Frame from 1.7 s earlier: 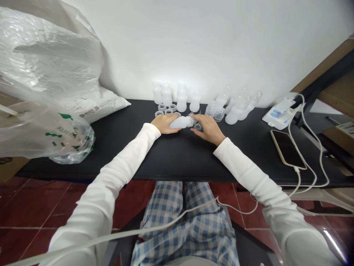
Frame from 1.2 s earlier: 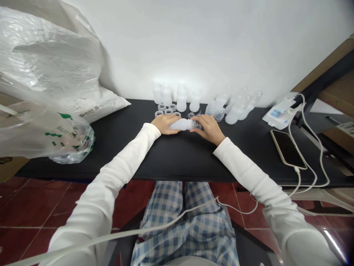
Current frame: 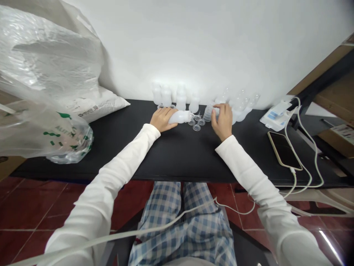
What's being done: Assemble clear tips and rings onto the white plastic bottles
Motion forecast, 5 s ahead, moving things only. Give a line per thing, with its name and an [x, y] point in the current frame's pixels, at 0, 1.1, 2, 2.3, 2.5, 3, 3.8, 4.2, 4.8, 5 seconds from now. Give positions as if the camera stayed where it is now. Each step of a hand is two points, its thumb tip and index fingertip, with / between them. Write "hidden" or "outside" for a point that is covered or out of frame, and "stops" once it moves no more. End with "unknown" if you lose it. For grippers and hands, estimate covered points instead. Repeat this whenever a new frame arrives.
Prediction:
white plastic bottle: [178, 117] [178, 119] [177, 124] [180, 126] [183, 127] [187, 123] [188, 121] [193, 121] [270, 115] [257, 121]
ring with clear tip: [190, 117] [189, 119] [190, 124] [193, 123] [195, 126] [198, 123] [199, 116] [204, 119] [291, 109] [286, 107]
clear plastic cap: [211, 110] [203, 117] [197, 123] [199, 122] [200, 125] [203, 122] [204, 114] [211, 118] [299, 106] [292, 106]
left hand: [178, 122]/[177, 111] [177, 123]/[178, 113] [177, 130]/[181, 119] [183, 132]/[183, 124] [184, 134]/[185, 124] [186, 127]/[189, 116] [190, 126]/[187, 117] [194, 125]/[191, 115] [192, 133]/[201, 127] [190, 128]/[198, 124]
right hand: [213, 110]/[211, 107] [202, 121]/[203, 112] [195, 127]/[192, 124] [198, 124]/[194, 118] [195, 123]/[193, 121] [204, 113]/[200, 120] [197, 117]/[200, 115] [205, 114]/[205, 113] [305, 95]/[305, 93] [284, 102]/[297, 101]

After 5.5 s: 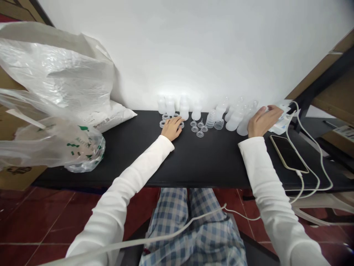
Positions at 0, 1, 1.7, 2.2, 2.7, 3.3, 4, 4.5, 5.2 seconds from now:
ring with clear tip: [275, 114] [256, 117] stops
clear plastic cap: [280, 111] [260, 113] stops
white plastic bottle: [162, 106] [162, 106] [162, 105] [166, 105] [179, 115] [176, 115] stops
translucent screw ring: [180, 125] [167, 124] [162, 122] [162, 122] [162, 122] [159, 123] [194, 128] [197, 128] [198, 129]
translucent screw ring: [163, 124] [148, 128] [143, 129] stops
translucent screw ring: [165, 117] [150, 122] [142, 122] stops
translucent screw ring: [173, 122] [173, 122] [173, 122] [173, 122] [173, 122] [150, 126] stops
translucent screw ring: [175, 116] [160, 119] [153, 116] stops
left hand: [181, 126]/[184, 121] [168, 124]/[166, 121] [165, 109]/[157, 99] [172, 104]/[166, 101] [183, 121]/[178, 115] [166, 126]/[164, 120] [194, 123]/[196, 123] [198, 128]/[201, 124] [200, 134]/[196, 126]
right hand: [266, 107]/[266, 107] [198, 138]/[198, 135] [203, 135]/[200, 133] [200, 132]/[198, 131] [200, 132]/[198, 129] [199, 133]/[197, 130] [198, 135]/[195, 132] [198, 133]/[201, 130] [198, 131]/[203, 126]

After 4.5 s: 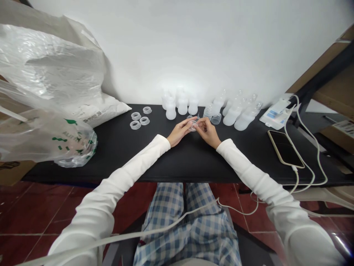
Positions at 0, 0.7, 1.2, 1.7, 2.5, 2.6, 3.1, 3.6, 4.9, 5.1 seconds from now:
left hand: [193, 122]/[197, 118] [195, 129]/[192, 120] [195, 125]/[188, 122] [194, 124]/[188, 122] [192, 125]/[187, 124] [193, 124]/[187, 124] [195, 122]/[189, 125] [194, 124]/[189, 126] [193, 125]/[190, 125] [193, 128]/[190, 125]

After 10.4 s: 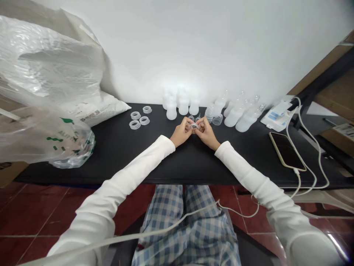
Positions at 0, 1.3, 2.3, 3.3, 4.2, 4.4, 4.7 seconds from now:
white plastic bottle: [171, 109] [169, 104] [184, 123] stops
left hand: [194, 129]/[192, 125] [175, 111]/[165, 105] [184, 128]/[187, 117] [185, 131]/[186, 119] [186, 132]/[188, 122] [186, 130]/[190, 121] [185, 129]/[188, 120]
right hand: [191, 127]/[197, 125] [193, 125]/[194, 121] [201, 124]/[198, 125] [198, 128]/[198, 126] [193, 132]/[197, 128] [196, 127]/[200, 135] [193, 133]/[195, 120]

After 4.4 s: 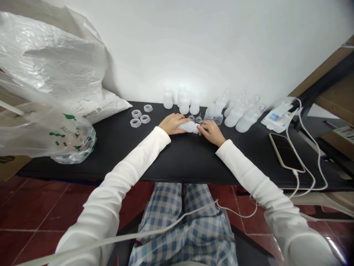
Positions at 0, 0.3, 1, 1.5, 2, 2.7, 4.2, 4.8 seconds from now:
white plastic bottle: [186, 127] [185, 125] [189, 125] [185, 119] [184, 122] [180, 119] [190, 125] [191, 124]
translucent screw ring: [197, 129] [196, 126] [199, 126] [195, 120] [195, 123] [190, 120] [200, 125] [201, 125]
clear silicone tip: [201, 127] [201, 126] [203, 129] [201, 120] [200, 123] [196, 120] [204, 125] [205, 126]
clear plastic cap: [218, 119] [218, 119] [218, 119] [217, 117] [218, 120] [212, 116] [205, 124] [206, 125]
left hand: [187, 129]/[191, 121] [185, 128]/[188, 119] [186, 125]/[192, 118] [186, 122]/[185, 113] [183, 125]/[185, 116] [180, 123]/[181, 115] [190, 128]/[191, 118] [189, 126]/[193, 117]
right hand: [196, 126]/[200, 134] [193, 132]/[196, 119] [194, 129]/[203, 132] [212, 116]/[209, 116] [215, 119]/[218, 117] [210, 115]/[210, 113] [205, 119]/[201, 122] [208, 116]/[204, 125]

